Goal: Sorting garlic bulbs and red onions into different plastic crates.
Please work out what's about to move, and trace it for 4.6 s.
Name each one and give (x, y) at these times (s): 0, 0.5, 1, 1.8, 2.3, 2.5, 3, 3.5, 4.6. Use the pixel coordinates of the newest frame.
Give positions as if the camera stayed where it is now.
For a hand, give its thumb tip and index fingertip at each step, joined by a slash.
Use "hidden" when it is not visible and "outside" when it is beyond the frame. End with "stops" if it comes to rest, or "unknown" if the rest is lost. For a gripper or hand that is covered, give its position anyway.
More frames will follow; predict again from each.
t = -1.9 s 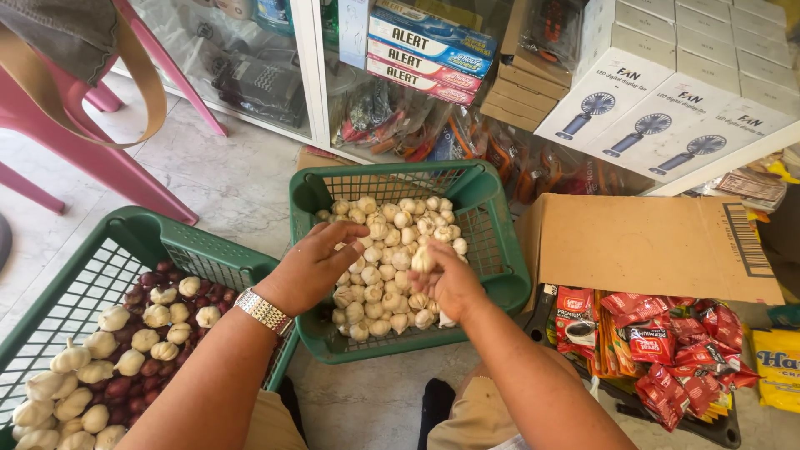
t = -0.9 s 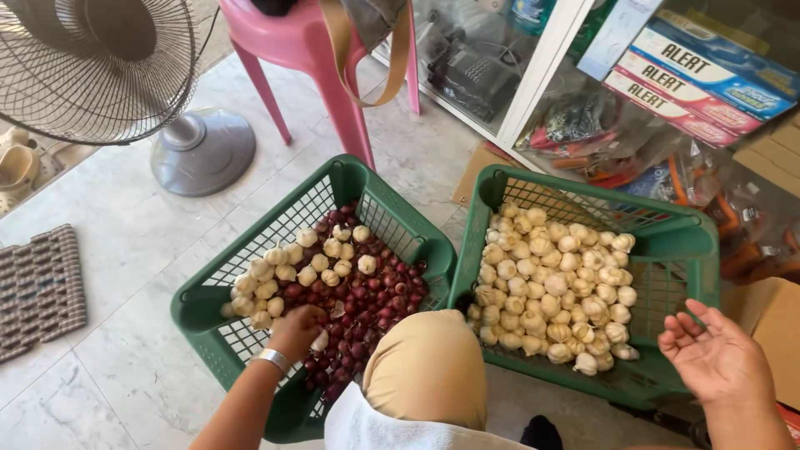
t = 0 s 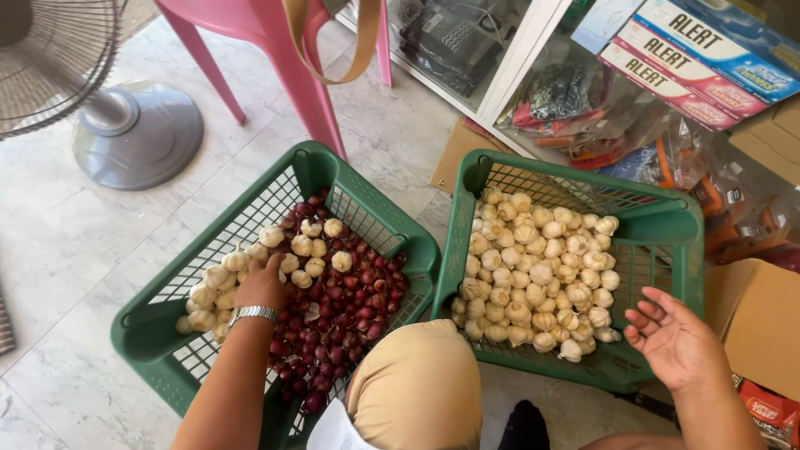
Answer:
white garlic bulb: hidden hidden (289, 289) (561, 319) (530, 322) hidden hidden hidden hidden
white garlic bulb: hidden hidden hidden (561, 317) (538, 263) (537, 262) (537, 318) hidden hidden
white garlic bulb: hidden hidden hidden hidden (519, 305) (515, 304) (537, 334) (530, 315) hidden
left hand: (289, 285)/(283, 257) (308, 298)/(303, 273) (296, 296)/(289, 273) (568, 334)/(583, 297) (561, 275)/(559, 255) (561, 274)/(558, 254) (585, 310)/(590, 290) (578, 288)/(578, 271) (560, 268)/(555, 253)
right hand: (665, 298)/(650, 295) (645, 289)/(631, 283) (651, 283)/(639, 278) (578, 294)/(548, 296) (526, 313)/(521, 300) (522, 312)/(517, 297) (555, 293)/(523, 293) (554, 292)/(537, 279) (639, 262)/(631, 247)

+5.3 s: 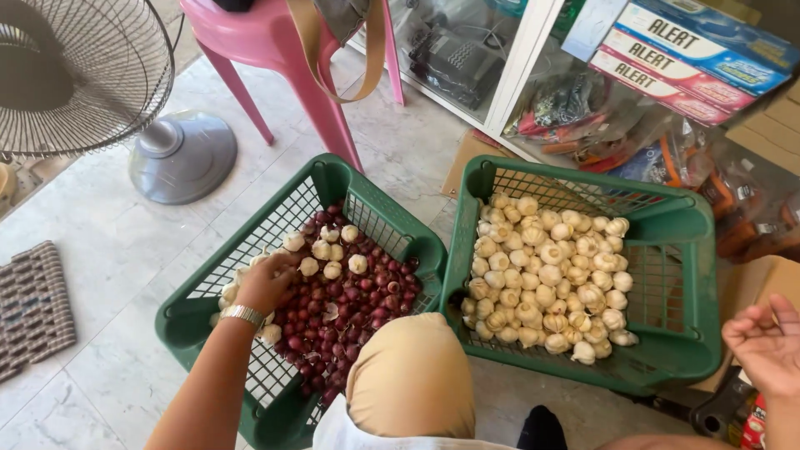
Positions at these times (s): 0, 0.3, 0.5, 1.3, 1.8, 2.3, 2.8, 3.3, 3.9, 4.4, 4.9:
handful of garlic bulbs: (310, 265) (324, 252) (330, 236) (345, 257) (336, 290) (458, 222) (545, 277) (543, 275) (562, 298) (562, 285) (545, 322)
left hand: (297, 272)/(297, 260) (329, 266)/(331, 250) (340, 253)/(343, 230) (347, 268)/(350, 245) (343, 301)/(335, 277) (463, 250)/(453, 206) (539, 292)/(561, 269) (537, 287)/(555, 270) (566, 307)/(578, 289) (558, 292)/(574, 276) (572, 304)/(590, 288)
right hand: (794, 315)/(778, 307) (749, 288)/(728, 282) (724, 282)/(704, 283) (672, 277)/(658, 277) (661, 274)/(649, 271) (612, 257)/(591, 255) (545, 295)/(529, 287) (570, 279)/(541, 282) (547, 295)/(531, 291) (582, 281)/(560, 275) (551, 291)/(523, 297)

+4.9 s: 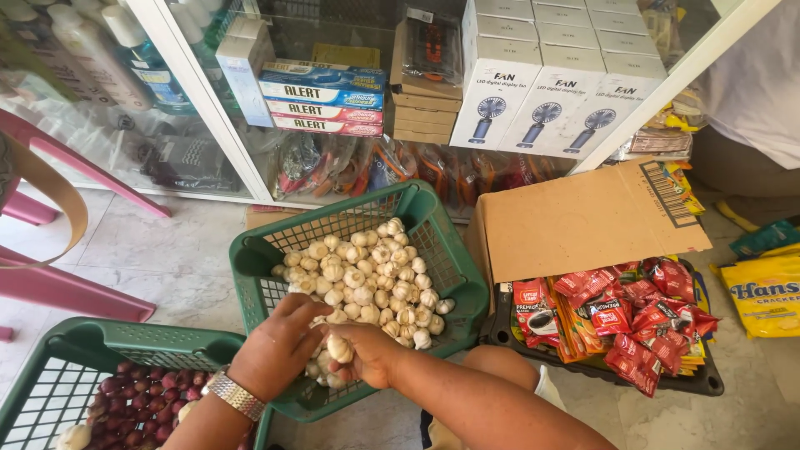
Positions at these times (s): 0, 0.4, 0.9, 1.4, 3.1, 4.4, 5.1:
handful of garlic bulbs: (340, 349) (384, 262) hidden hidden hidden hidden hidden
handful of garlic bulbs: hidden hidden (160, 438) (185, 419) hidden (290, 298) (266, 291)
white garlic bulb: hidden hidden hidden hidden hidden (377, 314) (397, 292)
left hand: (321, 333)/(330, 312) (309, 335)/(317, 314) (146, 432)/(146, 416) outside/(177, 428) unknown
right hand: (334, 321)/(321, 338) (392, 259)/(396, 251) (515, 221)/(508, 221) (479, 241)/(472, 246) (434, 248)/(428, 250) (362, 280)/(357, 285) (385, 268)/(383, 259)

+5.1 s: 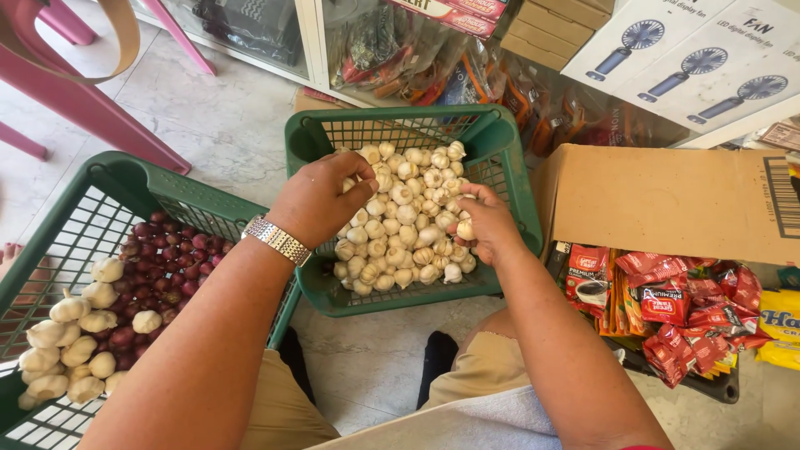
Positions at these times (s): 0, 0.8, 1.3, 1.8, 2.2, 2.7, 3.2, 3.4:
handful of garlic bulbs: (349, 185) (351, 183) (421, 250) hidden hidden hidden hidden hidden
left hand: (375, 185)/(366, 181) (376, 187)/(369, 182) (422, 238)/(425, 221) (364, 216)/(363, 203) (134, 304)/(134, 292) (163, 362)/(163, 349) (159, 382)/(161, 365) (164, 382)/(158, 362)
right hand: (460, 199)/(460, 189) (464, 194)/(452, 187) (424, 229)/(414, 230) (555, 188)/(550, 197) (561, 189)/(550, 192) (542, 192)/(534, 196) (534, 198)/(527, 200) (540, 200)/(532, 202)

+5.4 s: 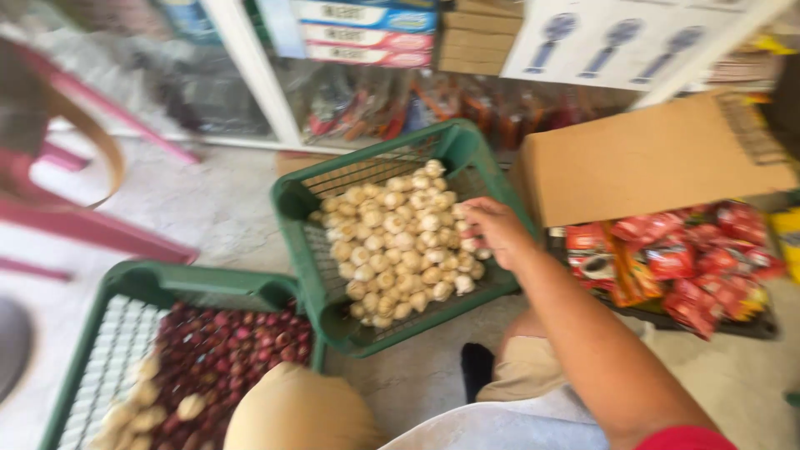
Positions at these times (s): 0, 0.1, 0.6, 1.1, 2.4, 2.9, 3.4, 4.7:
handful of garlic bulbs: hidden hidden outside outside (243, 431) hidden hidden (311, 280)
left hand: outside/(225, 429) outside/(207, 426) outside/(193, 440) outside (264, 437)/(259, 413) unknown
right hand: (470, 209)/(464, 208) (472, 209)/(467, 208) (474, 212)/(468, 212) (469, 216)/(464, 215) (467, 226)/(463, 222) (469, 238)/(466, 233) (472, 235)/(465, 233) (412, 194)/(409, 191)

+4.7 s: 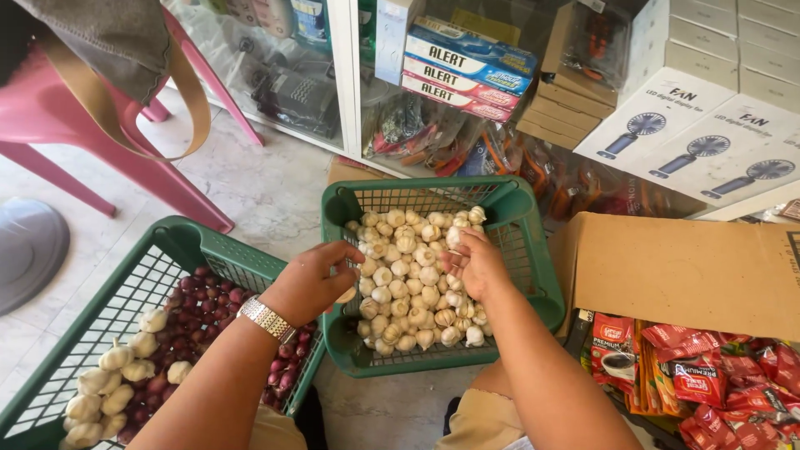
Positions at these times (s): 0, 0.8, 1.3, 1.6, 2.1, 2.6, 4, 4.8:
white garlic bulb: hidden hidden hidden outside outside (234, 427) (189, 387) (423, 294)
left hand: (359, 276)/(361, 265) (372, 280)/(374, 263) (262, 324)/(266, 309) outside/(225, 438) (243, 426)/(241, 408) (244, 437)/(243, 424) (192, 394)/(188, 378) (426, 310)/(435, 279)
right hand: (461, 235)/(458, 230) (454, 237)/(457, 234) (516, 241)/(509, 243) (550, 262)/(538, 263) (580, 275)/(572, 272) (566, 275)/(556, 280) (513, 280)/(506, 278) (430, 267)/(396, 275)

